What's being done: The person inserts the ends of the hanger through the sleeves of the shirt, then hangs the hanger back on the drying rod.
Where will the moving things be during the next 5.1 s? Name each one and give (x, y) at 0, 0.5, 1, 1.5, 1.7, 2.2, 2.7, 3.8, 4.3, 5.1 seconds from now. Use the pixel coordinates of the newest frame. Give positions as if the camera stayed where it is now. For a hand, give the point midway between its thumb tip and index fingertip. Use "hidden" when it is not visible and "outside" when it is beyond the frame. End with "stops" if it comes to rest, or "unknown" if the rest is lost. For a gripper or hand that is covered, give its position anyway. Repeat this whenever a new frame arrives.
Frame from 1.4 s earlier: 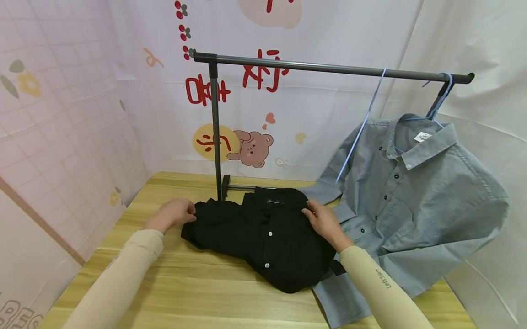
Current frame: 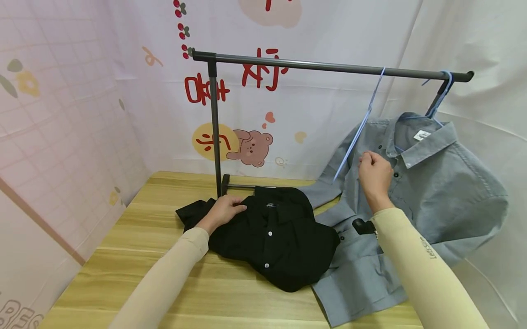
light blue wire hanger: (362, 123) (362, 123) (365, 125) (369, 111) (364, 111) (337, 151) (330, 178) (287, 186) (272, 192) (285, 191)
left hand: (241, 210) (242, 211) (242, 212) (245, 212) (245, 212) (245, 209) (245, 203) (257, 201) (264, 196) (245, 208)
right hand: (367, 152) (361, 119) (369, 116) (372, 113) (367, 124) (352, 154) (343, 174) (298, 189) (281, 195) (281, 200)

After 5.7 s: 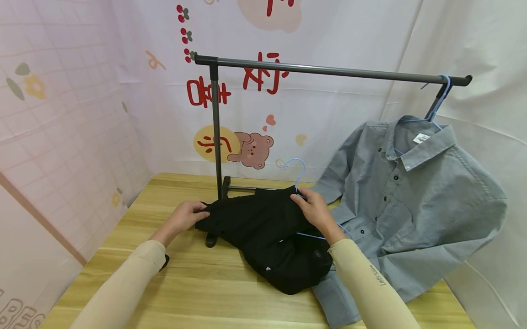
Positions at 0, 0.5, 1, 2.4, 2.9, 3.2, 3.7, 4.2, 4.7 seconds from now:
light blue wire hanger: (296, 191) (303, 189) (302, 191) (312, 189) (312, 189) (313, 190) (304, 193) (291, 194) (278, 197)
left hand: (208, 214) (195, 192) (199, 206) (140, 228) unknown
right hand: (292, 196) (298, 195) (299, 198) (309, 198) (309, 198) (310, 199) (300, 198) (288, 197) (277, 200)

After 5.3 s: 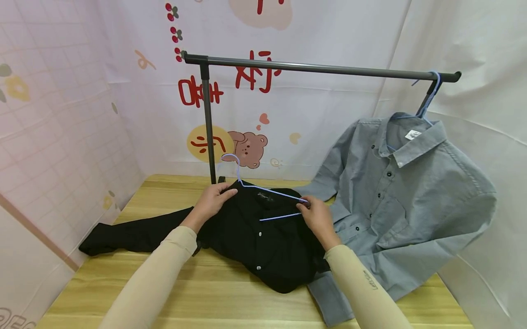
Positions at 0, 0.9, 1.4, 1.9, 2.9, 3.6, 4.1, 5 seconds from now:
light blue wire hanger: (245, 186) (244, 175) (237, 182) (237, 183) (239, 182) (246, 180) (272, 174) (280, 165)
black button-up shirt: (259, 233) (256, 230) (257, 230) (260, 232) (260, 230) (261, 231) (265, 226) (268, 220)
left hand: (238, 192) (236, 184) (227, 193) (228, 189) (233, 186) (243, 184) (207, 193) unknown
right hand: (298, 202) (277, 212) (300, 205) (306, 191) unknown

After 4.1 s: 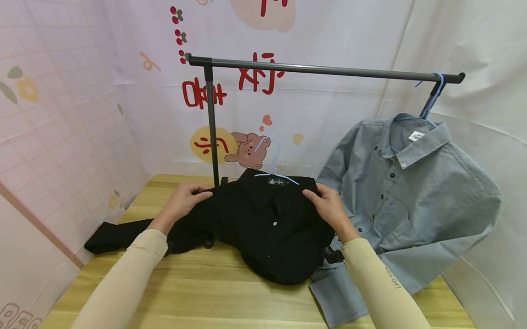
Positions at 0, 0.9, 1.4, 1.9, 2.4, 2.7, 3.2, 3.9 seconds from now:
light blue wire hanger: (275, 175) (282, 166) (261, 177) (266, 179) (257, 168) (237, 147) (212, 124) (217, 132)
black button-up shirt: (268, 227) (270, 221) (261, 227) (261, 228) (257, 220) (252, 207) (246, 184) (258, 193)
right hand: (307, 194) (312, 189) (296, 197) (291, 197) (294, 193) (301, 201) (315, 212) (348, 177)

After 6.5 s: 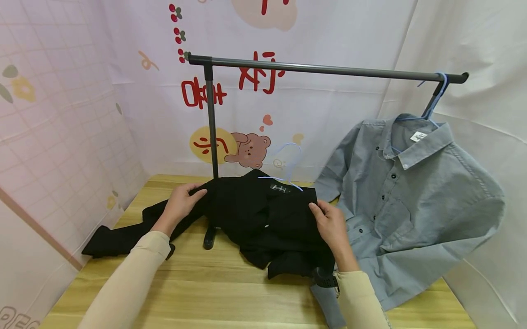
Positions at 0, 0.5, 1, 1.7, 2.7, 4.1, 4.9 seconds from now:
light blue wire hanger: (285, 181) (306, 174) (328, 172) (356, 169) (348, 175) (358, 176) (355, 180)
black button-up shirt: (265, 221) (270, 215) (279, 212) (296, 211) (291, 213) (279, 217) (277, 220)
left hand: (204, 188) (182, 201) (156, 212) (134, 216) (229, 213) (215, 218) (220, 241)
right hand: (312, 205) (327, 205) (345, 204) (369, 210) (361, 217) stops

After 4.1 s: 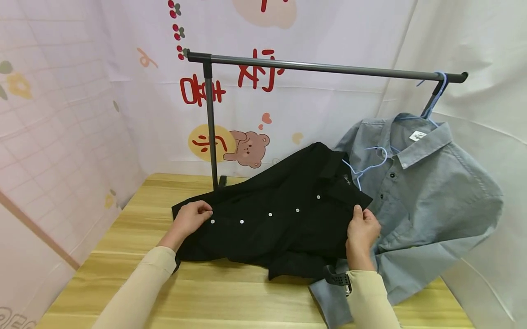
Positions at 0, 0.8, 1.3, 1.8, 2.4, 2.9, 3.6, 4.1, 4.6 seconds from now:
light blue wire hanger: (357, 175) (353, 179) (352, 179) (356, 182) (361, 186) stops
left hand: (213, 217) (218, 239) (224, 217) (212, 194) (179, 208) (190, 215) (173, 191) (175, 208) unknown

